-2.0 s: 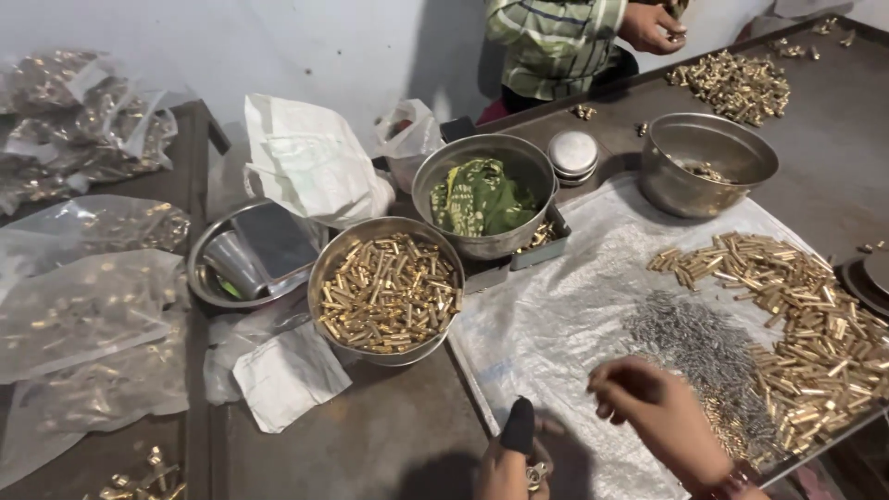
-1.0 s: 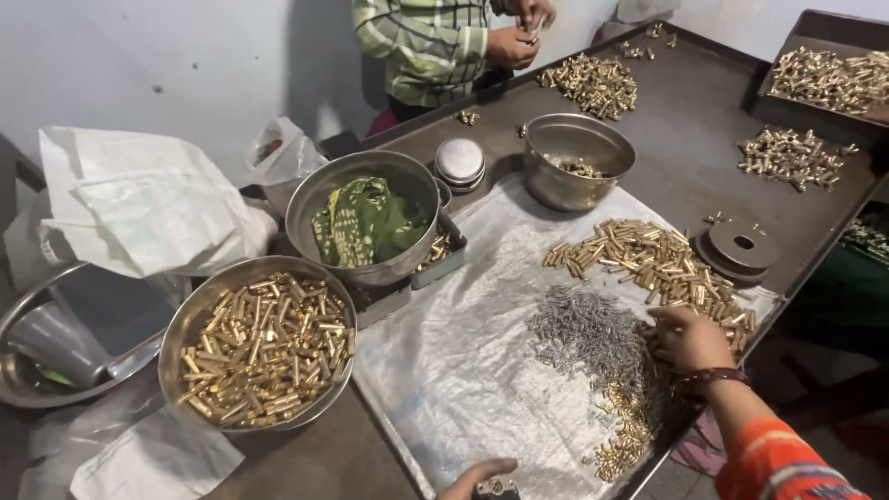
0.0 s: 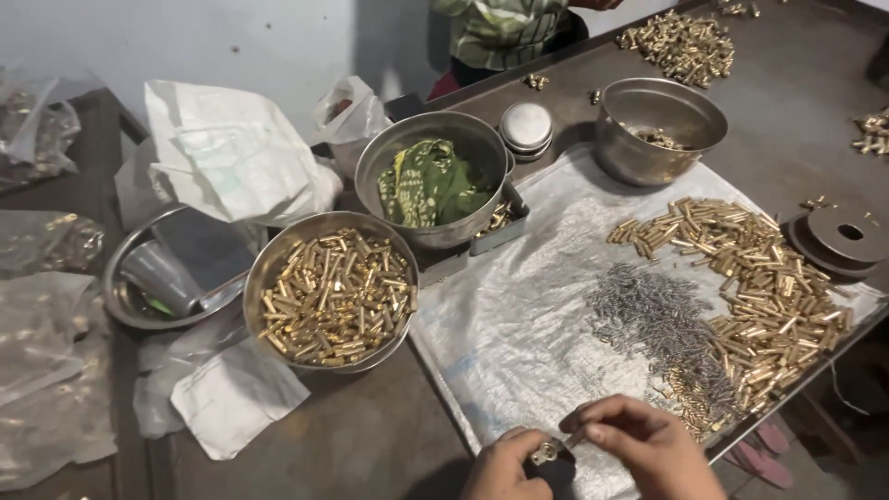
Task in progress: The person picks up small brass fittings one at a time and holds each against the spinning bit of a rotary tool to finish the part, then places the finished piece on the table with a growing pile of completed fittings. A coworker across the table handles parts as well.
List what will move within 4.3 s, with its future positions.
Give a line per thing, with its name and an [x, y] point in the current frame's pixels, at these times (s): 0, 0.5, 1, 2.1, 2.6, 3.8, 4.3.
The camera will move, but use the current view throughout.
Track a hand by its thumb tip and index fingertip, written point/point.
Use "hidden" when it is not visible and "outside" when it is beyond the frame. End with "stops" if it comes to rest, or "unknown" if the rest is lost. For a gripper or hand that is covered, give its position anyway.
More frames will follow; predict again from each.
brass cross fitting: [546, 451] [524, 460] [503, 468] [515, 473] [452, 490] outside hidden
left hand: [536, 479]/[550, 448] [540, 478]/[544, 478] [514, 433]/[523, 474] [503, 433]/[520, 467] [454, 438]/[461, 473] outside outside
right hand: [594, 430]/[587, 416] [562, 491]/[558, 474] [660, 395]/[659, 386] [548, 480]/[549, 460] outside outside outside

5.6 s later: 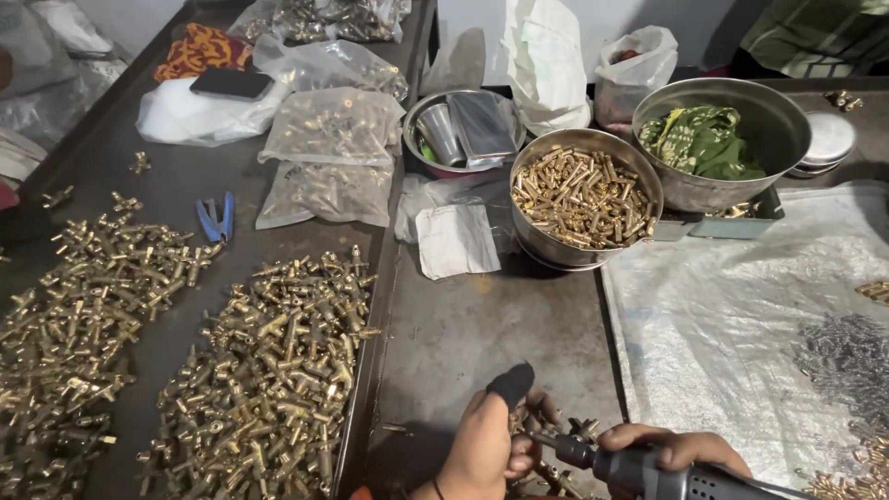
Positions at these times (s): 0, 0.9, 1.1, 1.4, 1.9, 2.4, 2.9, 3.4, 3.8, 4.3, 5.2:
grey rotary tool: [667, 476] [624, 487] [702, 477] [681, 498] [667, 497] [657, 493] outside outside [630, 499] outside [661, 491]
brass cross fitting: hidden hidden [545, 431] [558, 440] [538, 443] [527, 436] [526, 445] hidden hidden hidden hidden
brass cross fitting: hidden hidden hidden hidden hidden hidden hidden hidden hidden [507, 392] [535, 427]
left hand: [523, 376]/[543, 411] [518, 400]/[543, 415] [413, 350]/[407, 350] [539, 440]/[541, 410] [547, 397]/[557, 414] [527, 386]/[547, 419] [541, 410]/[560, 440] [468, 404]/[489, 403] [487, 454]/[478, 440] [517, 392]/[523, 383] [543, 375]/[566, 408]
right hand: [699, 476]/[668, 452] outside [728, 496]/[709, 463] outside/[696, 487] [714, 499]/[673, 465] outside/[676, 482] unknown

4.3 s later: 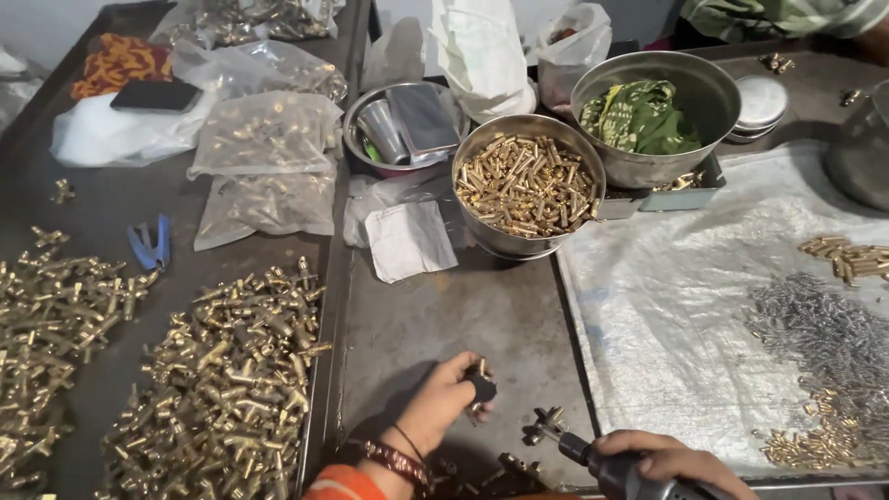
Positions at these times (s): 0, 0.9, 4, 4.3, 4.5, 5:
grey rotary tool: [642, 481] [633, 470] hidden [551, 481] [616, 469] [654, 474]
brass cross fitting: [481, 389] [505, 423] hidden hidden hidden hidden
brass cross fitting: [545, 422] [545, 422] [505, 440] [503, 443] hidden hidden
left hand: [491, 387]/[496, 378] [508, 370]/[534, 401] [507, 402]/[525, 423] [503, 407]/[518, 429] [381, 382]/[394, 378] [530, 458]/[544, 456]
right hand: [665, 491]/[649, 466] [680, 477]/[650, 453] unknown

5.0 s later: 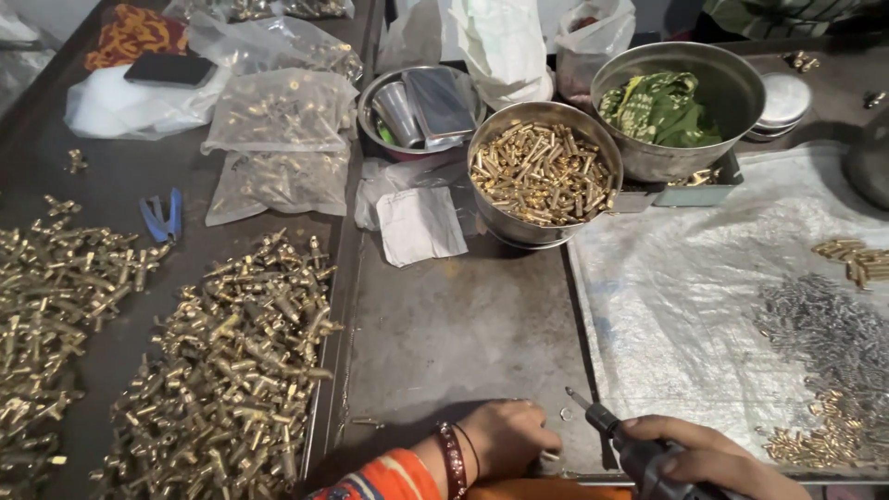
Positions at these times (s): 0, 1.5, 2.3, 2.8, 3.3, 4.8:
grey rotary tool: [656, 465] [594, 471] [624, 462] [612, 465] [655, 467] [668, 450]
brass cross fitting: [547, 454] [509, 422] hidden hidden hidden hidden
brass cross fitting: hidden hidden hidden [509, 399] [476, 326] [510, 400]
left hand: [531, 446]/[545, 444] [505, 377]/[528, 407] [350, 386]/[341, 352] [486, 414]/[495, 387] [479, 301]/[479, 309] [507, 352]/[536, 372]
right hand: outside/[672, 468] [639, 475]/[612, 468] [654, 483]/[640, 472] [644, 484]/[634, 470] [681, 477]/[666, 457] [679, 452]/[657, 418]

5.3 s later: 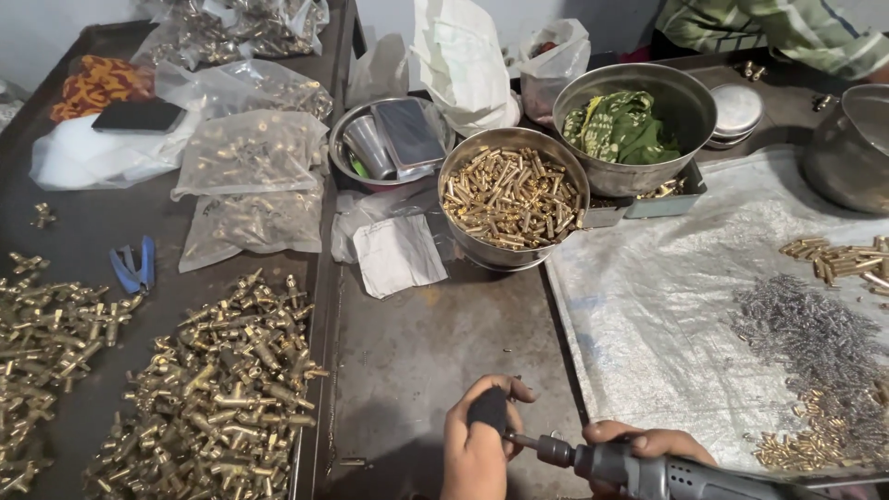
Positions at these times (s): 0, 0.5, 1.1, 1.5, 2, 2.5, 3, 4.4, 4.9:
grey rotary tool: [653, 475] [663, 474] [654, 478] [656, 477] [663, 485] [676, 459] [670, 456] [409, 243] [370, 247]
brass cross fitting: [512, 387] [512, 387] [498, 405] [515, 421] [516, 438] [523, 446] hidden hidden hidden
left hand: [492, 390]/[525, 401] [373, 366]/[371, 337] [516, 385]/[513, 387] [521, 390]/[534, 419] [525, 395]/[548, 426] [514, 412]/[536, 417] [506, 408]/[524, 416] [432, 313]/[427, 320] [372, 318]/[352, 296]
right hand: [654, 449]/[625, 438] [687, 486]/[658, 448] [690, 488]/[643, 462] [691, 482]/[657, 453] [696, 489]/[662, 460] [659, 457]/[636, 421] [637, 461]/[624, 414] [671, 447]/[663, 422] unknown

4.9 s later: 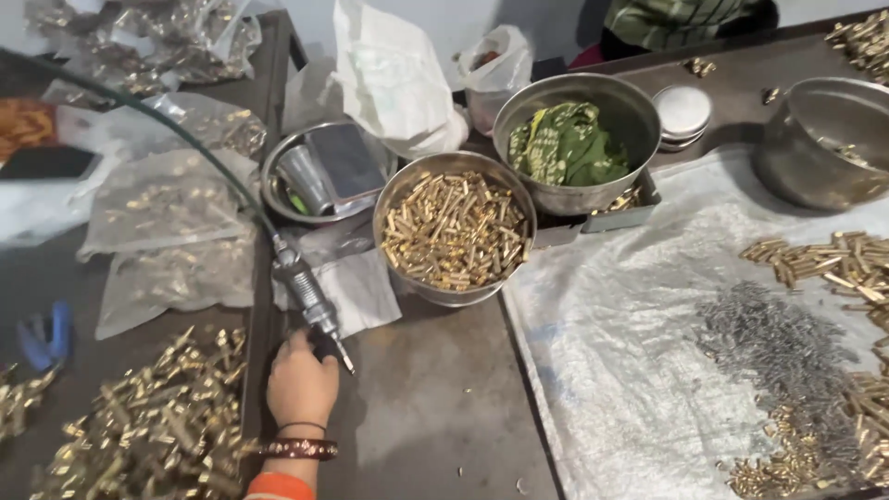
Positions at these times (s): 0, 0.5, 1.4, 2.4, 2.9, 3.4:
left hand: [329, 356]/[306, 333] outside/[331, 487] [346, 449]/[341, 439] unknown

